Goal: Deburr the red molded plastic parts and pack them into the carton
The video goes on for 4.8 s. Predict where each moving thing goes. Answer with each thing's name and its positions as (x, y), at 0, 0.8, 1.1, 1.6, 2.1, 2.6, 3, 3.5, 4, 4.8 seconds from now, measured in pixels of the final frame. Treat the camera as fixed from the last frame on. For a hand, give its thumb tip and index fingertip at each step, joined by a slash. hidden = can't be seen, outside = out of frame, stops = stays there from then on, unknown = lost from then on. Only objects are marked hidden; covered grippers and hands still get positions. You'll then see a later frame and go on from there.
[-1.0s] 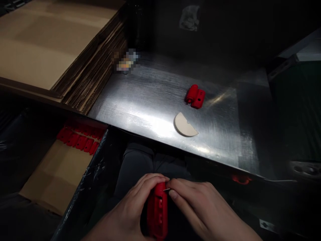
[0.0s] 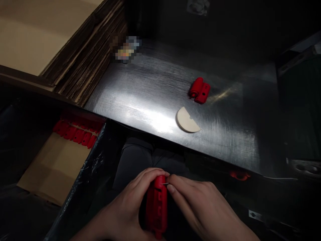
red molded plastic part: (157, 204) (157, 200) (157, 200) (158, 208) (158, 211) (159, 212) (160, 211) (160, 207) (162, 208) (162, 199)
white-handled deburring knife: (166, 184) (165, 179) (166, 179) (168, 189) (168, 193) (169, 193) (169, 193) (186, 181) (182, 187) (231, 144)
left hand: outside/(164, 173) outside/(158, 167) outside/(159, 167) outside/(168, 176) outside/(169, 180) outside/(172, 180) outside/(171, 179) (166, 236)/(173, 178) (162, 232)/(175, 178) outside/(163, 168)
right hand: (168, 185)/(165, 197) (166, 179)/(169, 200) (167, 179)/(169, 198) (168, 188)/(164, 200) (171, 193)/(166, 206) (171, 194)/(165, 209) (170, 193)/(167, 209) (173, 180)/(178, 192) (171, 185)/(175, 193) (222, 142)/(211, 134)

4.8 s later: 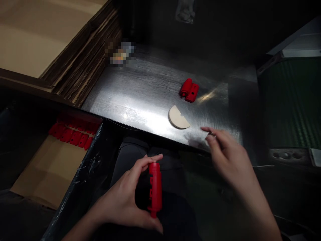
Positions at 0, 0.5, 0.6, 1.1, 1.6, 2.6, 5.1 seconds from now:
red molded plastic part: (155, 187) (145, 166) (143, 163) (134, 153) (132, 154) (133, 156) (137, 163)
white-handled deburring knife: (212, 135) (221, 125) stops
cream half-round pad: (178, 118) (178, 118) (176, 115) (158, 160) (153, 158) (152, 164) (185, 118)
left hand: (159, 236)/(156, 160) (143, 193)/(138, 147) (143, 184)/(137, 145) (146, 164)/(125, 144) (145, 164)/(123, 147) (144, 164)/(126, 146) (132, 162)/(147, 153)
right hand: (207, 135)/(199, 128) (186, 118)/(187, 113) (177, 119)/(179, 115) (159, 165)/(156, 153) (154, 162)/(151, 149) (155, 163)/(151, 150) unknown

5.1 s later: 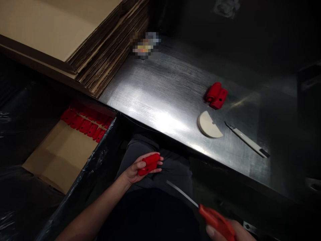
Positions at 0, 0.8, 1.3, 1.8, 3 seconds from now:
red molded plastic part: (149, 164) (142, 168) (169, 191) (179, 197) (151, 164)
orange-red air blow gun: hidden hidden (255, 211) (248, 186) (249, 187)
left hand: (145, 163)/(159, 155) (139, 161)/(155, 160) (161, 211)/(173, 169) (182, 233)/(186, 175) (145, 176)/(153, 163)

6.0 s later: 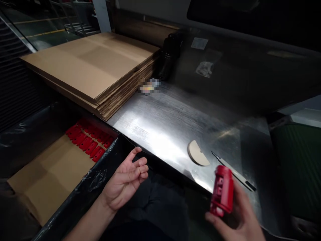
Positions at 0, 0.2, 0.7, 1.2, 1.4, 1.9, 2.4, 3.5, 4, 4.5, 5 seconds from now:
red molded plastic part: (222, 191) (181, 200) (153, 199) (154, 227) (155, 231) (159, 226) (158, 229) (161, 230) (164, 230) (163, 222) (162, 206)
white-handled deburring knife: (235, 172) (235, 172) (224, 163) (245, 170) (204, 214) (169, 215) (169, 219) (169, 225) (170, 225) (211, 227) (220, 169)
left hand: (143, 171)/(142, 150) (161, 222)/(163, 165) (150, 233)/(158, 175) outside/(159, 194) outside/(161, 202) outside/(162, 197) outside/(160, 199) outside/(165, 202) outside/(169, 204) outside/(170, 198) outside/(155, 182)
right hand: (199, 212)/(215, 177) (170, 235)/(177, 179) (220, 169)/(218, 168) (240, 166)/(236, 166) (202, 201)/(198, 206) (171, 214)/(170, 235) (171, 219)/(170, 238) (171, 227)/outside (172, 227)/outside (204, 189)/(201, 204) (208, 158)/(211, 153)

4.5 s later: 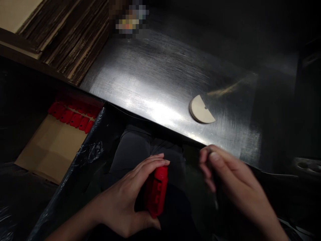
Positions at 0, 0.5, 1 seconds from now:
red molded plastic part: (157, 191) (155, 172) (137, 145)
white-handled deburring knife: (213, 181) (228, 123) (258, 129)
cream half-round pad: (201, 110) (201, 110) (163, 155)
left hand: (162, 233)/(167, 162) (161, 208)/(150, 147) (147, 157)/(130, 132)
right hand: (208, 148)/(203, 162) (215, 113)/(218, 107) (166, 155)/(168, 161)

